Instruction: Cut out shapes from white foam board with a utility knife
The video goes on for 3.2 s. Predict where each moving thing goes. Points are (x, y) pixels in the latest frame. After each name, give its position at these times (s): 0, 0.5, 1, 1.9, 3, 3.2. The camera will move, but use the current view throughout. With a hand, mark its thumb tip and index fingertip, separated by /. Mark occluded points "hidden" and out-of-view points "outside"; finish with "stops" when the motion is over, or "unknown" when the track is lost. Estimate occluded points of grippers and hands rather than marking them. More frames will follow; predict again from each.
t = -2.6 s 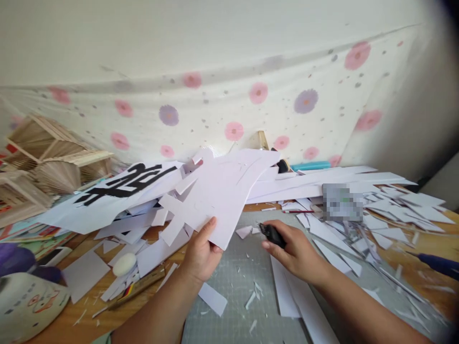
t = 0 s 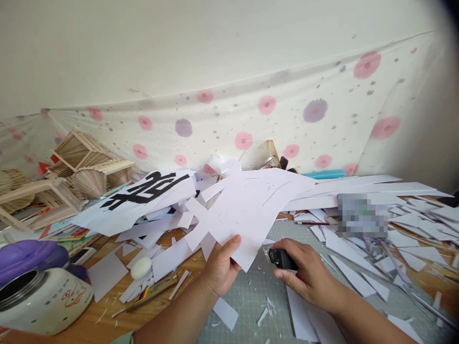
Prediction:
white foam board cutout: hidden (237, 203) (242, 206) (243, 204) (247, 206) (248, 209)
black utility knife: (282, 259) (269, 263) (265, 267) (268, 264) (276, 257) (282, 252)
right hand: (273, 271)/(272, 259) (267, 284)/(266, 266) (258, 286)/(262, 266) (260, 278)/(266, 262) (268, 269)/(272, 255) (273, 266)/(274, 252)

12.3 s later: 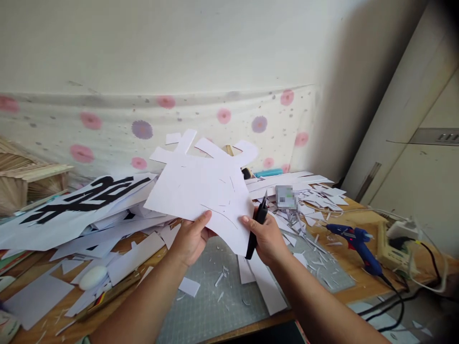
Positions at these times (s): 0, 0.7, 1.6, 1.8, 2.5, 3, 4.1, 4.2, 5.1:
white foam board cutout: (202, 189) (175, 190) (199, 203) (200, 206) (209, 204) stops
black utility knife: (257, 227) (250, 268) (260, 240) (253, 250) (241, 277) (228, 279) (225, 276) (225, 277) (236, 273)
left hand: (211, 209)/(216, 205) (188, 212)/(183, 202) (199, 219)/(196, 207) (201, 222)/(201, 213) (212, 230)/(211, 223) (212, 229)/(212, 231) stops
right hand: (242, 215)/(245, 212) (255, 271)/(248, 264) (245, 243)/(247, 239) (239, 255)/(243, 251) (241, 285)/(237, 268) (226, 285)/(230, 277) (223, 282)/(231, 281) (223, 282)/(231, 282) (234, 278)/(243, 280)

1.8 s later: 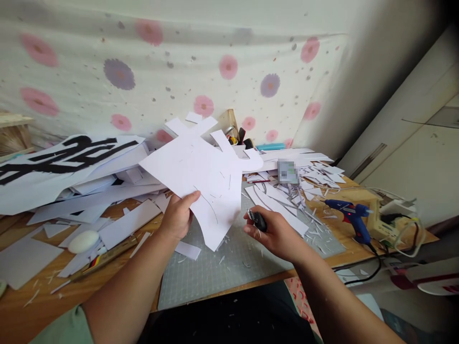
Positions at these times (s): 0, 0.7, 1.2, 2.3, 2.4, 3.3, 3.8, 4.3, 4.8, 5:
white foam board cutout: (199, 174) (208, 173) (212, 172) (210, 172) (209, 172) (209, 171) (209, 169) (208, 173) (212, 171) (213, 171)
black utility knife: (257, 221) (240, 244) (228, 245) (225, 243) (225, 243) (235, 240) (244, 237) (240, 233) (228, 220) (228, 219)
left hand: (201, 191)/(200, 182) (212, 199)/(210, 193) (212, 198)/(211, 201) (211, 199)/(210, 204) (211, 199)/(209, 205) (211, 200)/(210, 202) (211, 200)/(209, 204) (196, 192)/(194, 210) stops
right hand: (243, 225)/(246, 221) (241, 251)/(236, 235) (226, 251)/(229, 243) (224, 248)/(230, 247) (224, 248)/(230, 247) (234, 244)/(241, 246) (245, 239)/(248, 239) (235, 225)/(227, 203) (221, 212)/(214, 197) (221, 211)/(214, 196)

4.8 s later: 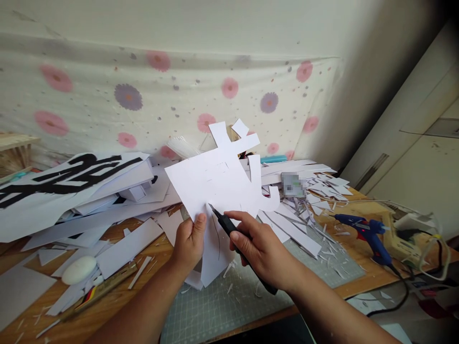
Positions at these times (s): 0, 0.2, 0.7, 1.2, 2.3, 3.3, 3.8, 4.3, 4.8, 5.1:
white foam board cutout: (219, 189) (220, 189) (218, 188) (213, 187) (215, 189) (212, 188) (211, 187) (208, 185) (207, 183) (205, 181)
black utility knife: (238, 243) (238, 242) (237, 244) (236, 248) (231, 247) (232, 249) stops
left hand: (205, 213)/(203, 231) (206, 214)/(202, 233) (205, 213)/(200, 233) (201, 211)/(197, 233) (197, 211)/(206, 226) (197, 211)/(207, 219) (197, 211)/(207, 219) (197, 210)/(204, 222) (196, 210)/(204, 218) (197, 210)/(198, 226)
right hand: (231, 234)/(222, 217) (231, 233)/(222, 216) (229, 235)/(220, 221) (227, 241)/(219, 226) (225, 243)/(218, 229) (225, 246)/(218, 231) (224, 245)/(217, 231) (224, 246)/(216, 230) (225, 246)/(217, 230) (226, 250)/(217, 233)

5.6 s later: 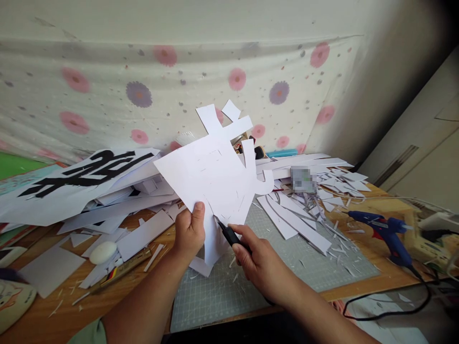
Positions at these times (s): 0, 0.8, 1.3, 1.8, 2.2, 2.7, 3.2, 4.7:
white foam board cutout: (209, 175) (207, 171) (192, 168) (171, 159) (163, 158) (152, 158) (217, 180) (220, 181)
black utility knife: (238, 247) (239, 253) (238, 257) (235, 264) (234, 268) (235, 294) (240, 251) (234, 230)
left hand: (200, 202)/(204, 218) (197, 202)/(200, 219) (188, 202)/(195, 212) (173, 205)/(188, 213) (170, 206)/(185, 208) (156, 198)/(169, 192) (198, 204)/(207, 215) (205, 208)/(201, 228)
right hand: (233, 247)/(225, 230) (235, 255)/(227, 239) (234, 260)/(226, 242) (231, 266)/(223, 251) (229, 268)/(222, 254) (229, 289)/(222, 279) (234, 233)/(225, 214) (230, 236)/(222, 213)

